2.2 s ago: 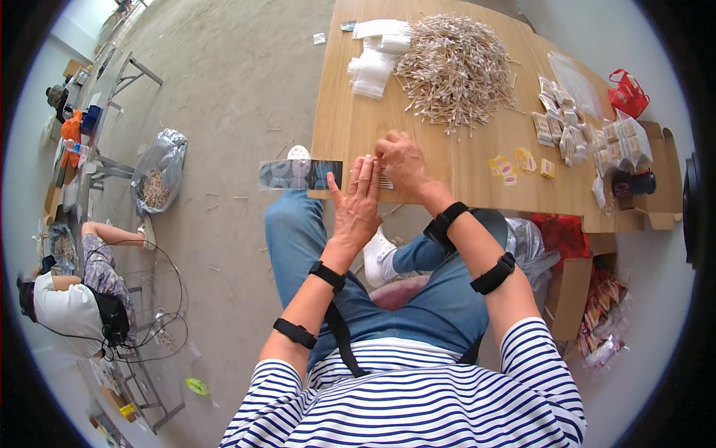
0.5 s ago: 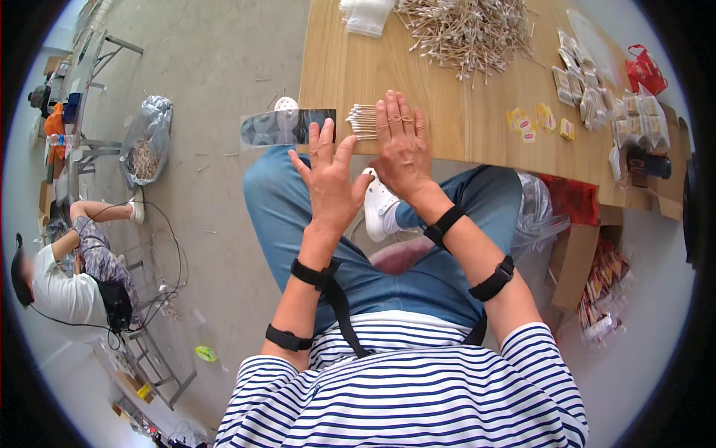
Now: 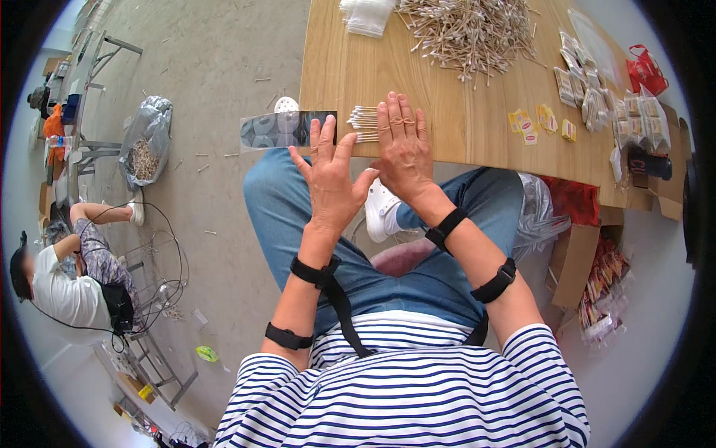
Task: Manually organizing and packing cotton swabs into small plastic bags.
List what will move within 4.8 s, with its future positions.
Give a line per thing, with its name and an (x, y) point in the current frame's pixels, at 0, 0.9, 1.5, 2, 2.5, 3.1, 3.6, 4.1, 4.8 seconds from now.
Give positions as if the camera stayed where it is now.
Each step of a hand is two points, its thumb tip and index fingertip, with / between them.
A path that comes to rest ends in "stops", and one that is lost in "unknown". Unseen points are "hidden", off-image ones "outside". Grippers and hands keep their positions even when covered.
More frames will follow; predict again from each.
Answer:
single cotton swab: hidden hidden hidden hidden hidden hidden (431, 85) (416, 65) hidden
left hand: (375, 171)/(355, 136) (361, 152)/(352, 127) (360, 142)/(353, 118) (363, 137)/(356, 112) (375, 166)/(374, 121) unknown
right hand: (378, 152)/(384, 105) (376, 158)/(383, 107) (378, 154)/(383, 107) (377, 154)/(383, 106) (380, 144)/(383, 106) (383, 107)/(383, 99) (451, 89)/(461, 80) (460, 69)/(473, 58) (438, 80)/(437, 69)

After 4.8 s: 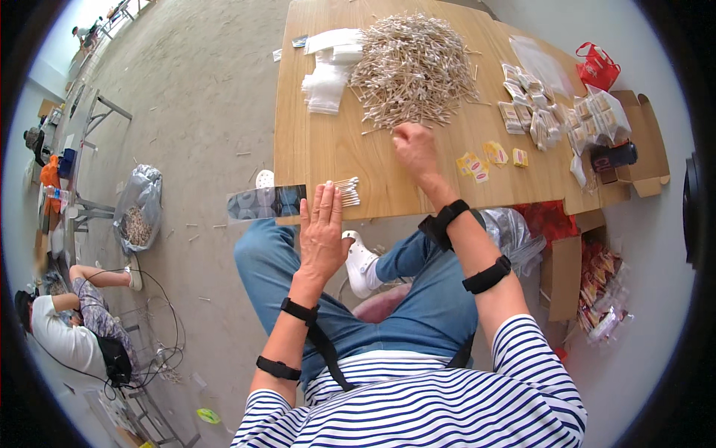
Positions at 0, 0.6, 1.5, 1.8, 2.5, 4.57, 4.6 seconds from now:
row of cotton swabs: (340, 193) (338, 195) (326, 194) (325, 196) (324, 195) (338, 191) (337, 192)
left hand: (350, 239)/(336, 189) (349, 240)/(337, 190) (335, 234)/(314, 183) (333, 235)/(315, 185) (330, 231)/(314, 184) (329, 218)/(320, 180) (328, 219)/(319, 180)
right hand: (393, 141)/(391, 132) (362, 197)/(353, 153) (338, 223)/(335, 176) (337, 223)/(335, 178) (334, 220)/(335, 177) (349, 222)/(358, 170) (348, 221)/(356, 170)

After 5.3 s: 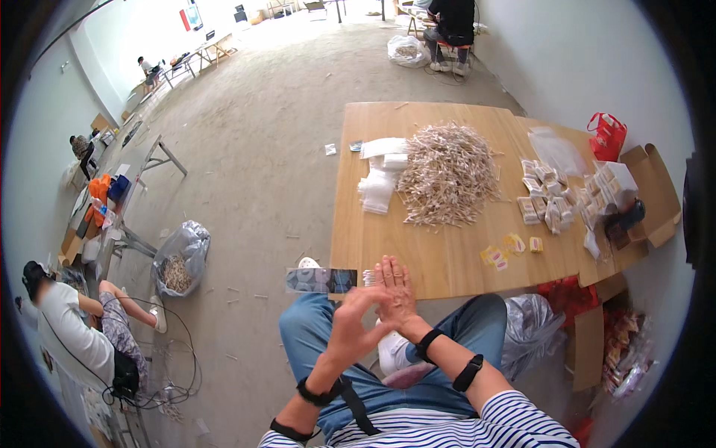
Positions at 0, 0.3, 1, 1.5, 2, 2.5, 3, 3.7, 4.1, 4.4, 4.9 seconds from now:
left hand: (391, 328)/(385, 295) outside outside (383, 337)/(371, 296) (375, 312)/(360, 268) (368, 306)/(362, 265) (363, 307)/(360, 265) (366, 311)/(357, 267) (367, 308)/(365, 268) (366, 306)/(366, 267) (363, 309)/(357, 268)

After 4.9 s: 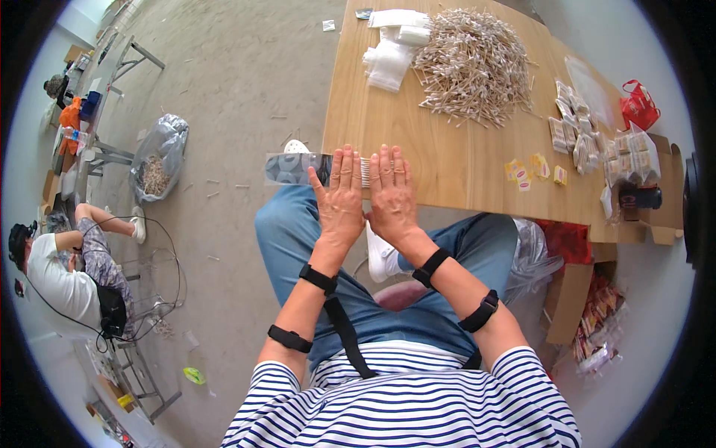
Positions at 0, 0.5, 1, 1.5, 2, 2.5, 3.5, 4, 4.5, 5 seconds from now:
yellow paper label: hidden hidden hidden hidden hidden hidden (513, 168) (512, 174) (378, 176) (379, 173)
left hand: (358, 206)/(356, 155) (361, 202)/(364, 154) (357, 201)/(363, 154) (354, 202)/(353, 154) (332, 212)/(318, 193) (321, 173)/(311, 161) (377, 246)/(376, 228) (383, 244)/(381, 227) (374, 231)/(367, 220) (366, 231)/(358, 221)
right hand: (370, 205)/(376, 156) (372, 199)/(376, 154) (381, 209)/(398, 153) (367, 207)/(378, 156) unknown

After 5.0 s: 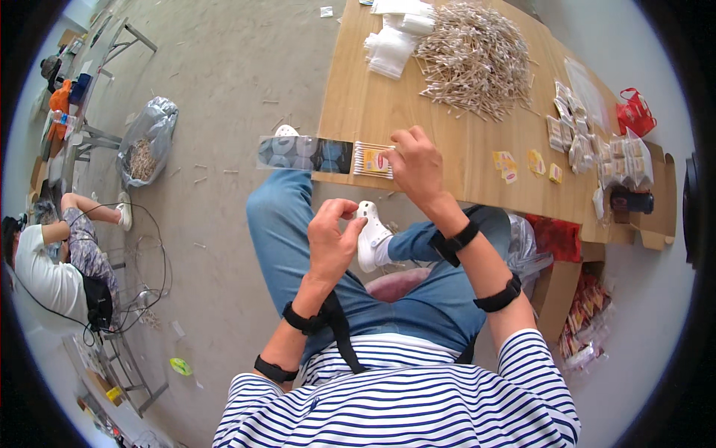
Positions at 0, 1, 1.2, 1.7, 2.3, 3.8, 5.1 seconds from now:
left hand: (361, 220)/(354, 209) (354, 189)/(354, 136) (355, 188)/(358, 138) (352, 188)/(358, 140) (354, 189)/(360, 141) (348, 187)/(352, 143) (304, 149)/(304, 144)
right hand: (385, 160)/(393, 143) (361, 195)/(378, 141) (362, 189)/(378, 141) (365, 194)/(377, 142) (374, 191)/(373, 142) (371, 195)/(375, 142) unknown

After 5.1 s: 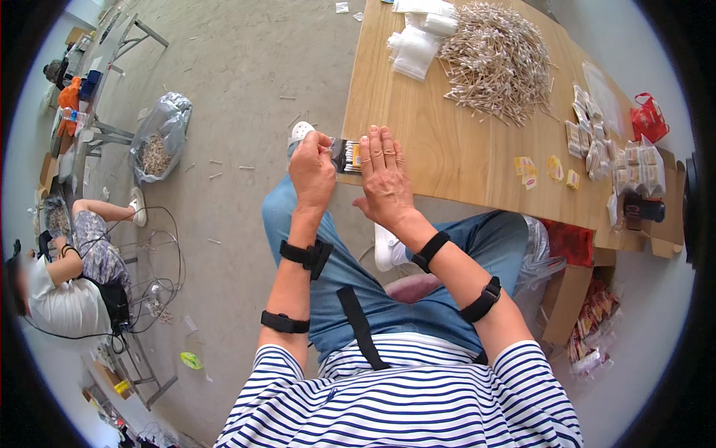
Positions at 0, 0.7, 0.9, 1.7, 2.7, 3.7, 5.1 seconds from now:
single cotton swab: hidden hidden hidden (385, 169) hidden (379, 166) (355, 170)

